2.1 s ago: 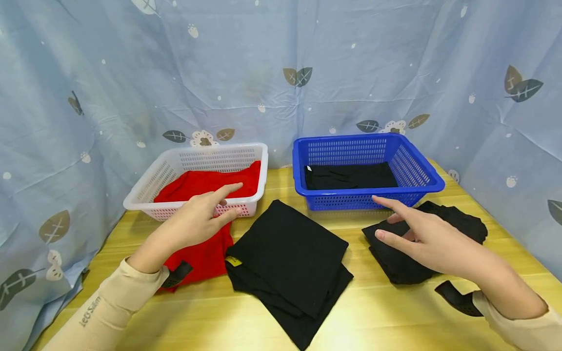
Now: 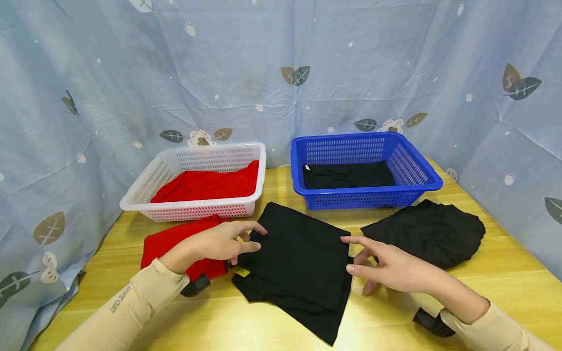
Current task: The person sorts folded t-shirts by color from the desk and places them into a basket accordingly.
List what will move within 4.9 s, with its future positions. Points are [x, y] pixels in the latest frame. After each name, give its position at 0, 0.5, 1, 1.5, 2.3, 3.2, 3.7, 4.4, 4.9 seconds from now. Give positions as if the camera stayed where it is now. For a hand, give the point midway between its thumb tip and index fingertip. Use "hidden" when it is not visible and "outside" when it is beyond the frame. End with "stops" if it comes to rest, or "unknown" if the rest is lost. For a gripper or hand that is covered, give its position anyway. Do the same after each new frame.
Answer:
folded black t-shirt with yellow tag: [297, 267] [301, 267] [302, 267] [303, 266] [301, 262] [302, 261] [304, 261] [308, 249] [321, 236]
left hand: [260, 244] [263, 245] [272, 249] [272, 254] [271, 242] [272, 236] [269, 240] [266, 226] [274, 215]
right hand: [342, 253] [347, 255] [328, 259] [323, 265] [324, 265] [325, 265] [328, 264] [337, 247] [353, 235]

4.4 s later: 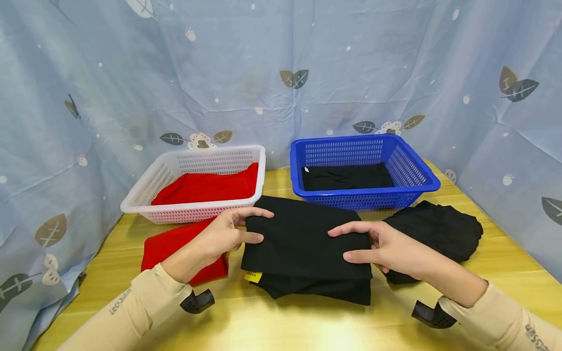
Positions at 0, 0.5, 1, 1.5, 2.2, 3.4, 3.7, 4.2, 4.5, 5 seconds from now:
folded black t-shirt with yellow tag: [307, 250] [319, 236] [337, 194] [354, 163] [357, 156] [361, 172] stops
left hand: [265, 227] [273, 216] [290, 177] [317, 148] [326, 148] [326, 175] [328, 177] [331, 181] [332, 181] [332, 173]
right hand: [335, 247] [351, 235] [368, 186] [378, 151] [380, 145] [388, 171] [386, 173] stops

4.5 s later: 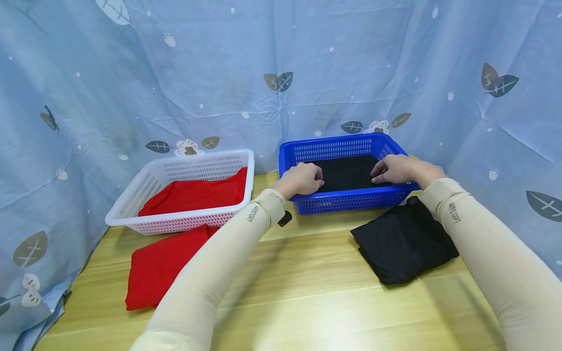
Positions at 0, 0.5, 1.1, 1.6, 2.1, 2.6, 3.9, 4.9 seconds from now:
folded wrinkled black t-shirt: [407, 241] [407, 241] [407, 241] [407, 241] [407, 241] [407, 241] [387, 250] [359, 250]
left hand: [320, 183] [320, 175] [326, 176] [342, 204] [357, 239] [367, 256] [362, 255] [325, 249]
right hand: [372, 178] [371, 175] [374, 167] [389, 171] [416, 193] [438, 213] [414, 238] [392, 246]

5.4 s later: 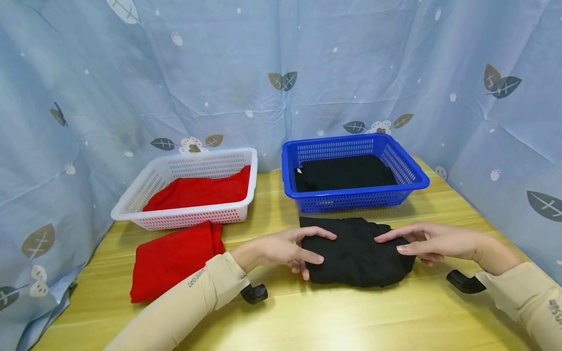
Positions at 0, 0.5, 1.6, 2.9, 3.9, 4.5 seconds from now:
folded wrinkled black t-shirt: [355, 251] [350, 232] [346, 167] [352, 167] [349, 171] [348, 172]
left hand: [328, 250] [318, 233] [310, 160] [322, 169] [316, 174] [317, 174]
right hand: [387, 247] [387, 232] [380, 155] [374, 166] [376, 169] [375, 173]

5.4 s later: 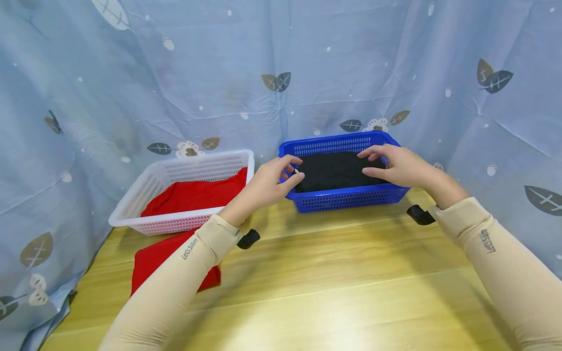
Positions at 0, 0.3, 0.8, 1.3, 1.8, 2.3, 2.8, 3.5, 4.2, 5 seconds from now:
folded red t-shirt: [176, 267] [176, 267] [176, 267] [176, 267] [176, 267] [176, 267] [174, 266] [174, 265] [174, 266] [163, 269]
left hand: [300, 170] [279, 180] [211, 213] [150, 243] [125, 265] [128, 266] [138, 263] [157, 262] [157, 264] [143, 267]
right hand: [358, 165] [338, 173] [302, 207] [262, 237] [228, 250] [209, 252] [197, 254] [190, 260] [193, 263] [184, 266]

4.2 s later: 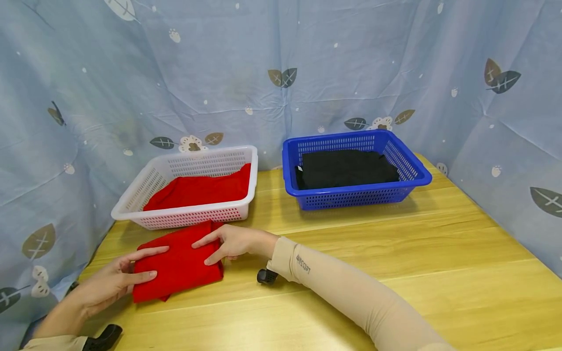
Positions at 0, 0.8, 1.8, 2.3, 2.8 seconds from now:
folded red t-shirt: [178, 261] [167, 264] [168, 210] [185, 184] [192, 186]
left hand: [161, 259] [146, 262] [140, 207] [167, 179] [176, 184]
right hand: [196, 258] [188, 261] [193, 208] [206, 182] [210, 187]

